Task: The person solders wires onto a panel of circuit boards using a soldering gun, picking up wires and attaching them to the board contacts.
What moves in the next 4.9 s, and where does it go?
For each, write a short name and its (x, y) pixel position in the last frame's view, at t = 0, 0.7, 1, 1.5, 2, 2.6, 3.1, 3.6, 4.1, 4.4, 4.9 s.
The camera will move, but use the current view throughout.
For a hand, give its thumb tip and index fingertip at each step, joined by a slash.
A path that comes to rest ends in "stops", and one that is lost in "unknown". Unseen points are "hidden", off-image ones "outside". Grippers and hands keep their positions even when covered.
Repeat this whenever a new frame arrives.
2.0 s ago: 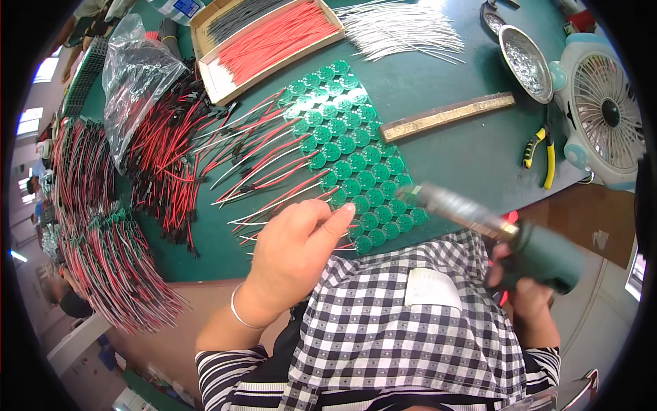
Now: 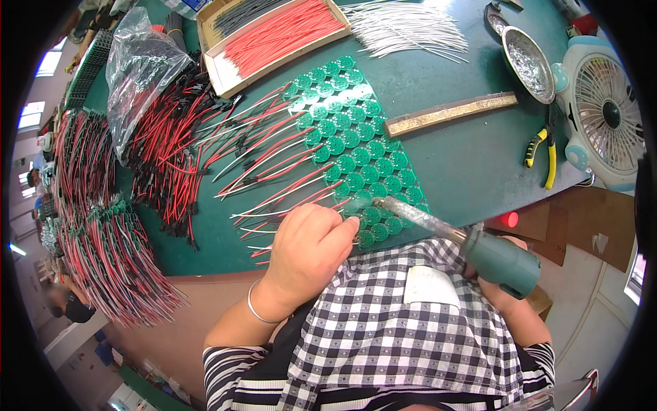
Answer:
green soldering gun: (472, 246) (458, 248) (456, 249) (491, 207) (476, 211) (473, 217) (478, 256) (467, 262) (455, 258) (452, 259) (470, 254)
red and black connector wire: (346, 217) (345, 216) (346, 214) (325, 220) (303, 226) (303, 226) hidden hidden hidden hidden hidden
red and black connector wire: hidden hidden hidden hidden (169, 158) (198, 156) (344, 233) (356, 233) stops
left hand: (342, 234)/(353, 223) (340, 232)/(350, 221) (342, 229)/(349, 221) (348, 231)/(350, 218) (172, 157)/(156, 150) (180, 177)/(185, 164) (339, 239)/(345, 229) (344, 243)/(356, 235) (347, 244)/(357, 236) (346, 240)/(355, 240) (347, 238)/(352, 239)
right hand: (469, 266)/(468, 269) (467, 274)/(460, 261) (463, 276)/(458, 263) (492, 248)/(481, 218) (479, 247)/(474, 218) (476, 254)/(474, 224) (479, 281)/(476, 272) (474, 289)/(468, 277) (468, 288)/(463, 272) (466, 292)/(461, 274) (476, 278)/(471, 277)

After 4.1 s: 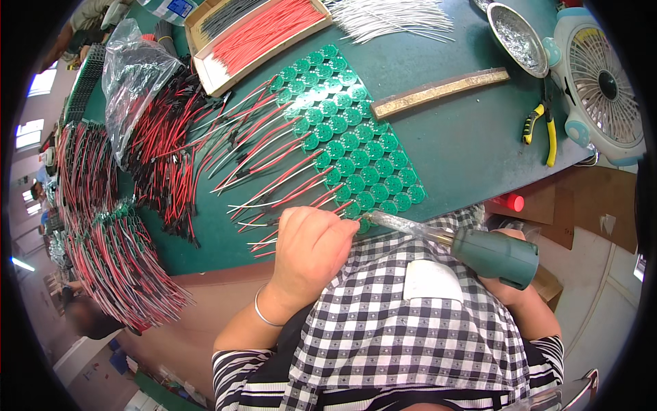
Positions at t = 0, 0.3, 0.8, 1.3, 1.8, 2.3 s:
green soldering gun: (459, 244) (455, 245) (473, 238) (458, 245) (509, 194) (521, 143)
red and black connector wire: (354, 219) (353, 221) (356, 221) (358, 220) (324, 234) (264, 259)
left hand: (345, 233)/(353, 224) (343, 230)/(352, 228) (345, 227)/(348, 227) (344, 225)/(348, 225) (346, 223)/(348, 224) outside/(404, 360)
right hand: (474, 275)/(468, 258) (471, 278)/(466, 260) (481, 263)/(477, 263) (473, 277)/(471, 257) (508, 238)/(494, 211) (525, 189)/(505, 166)

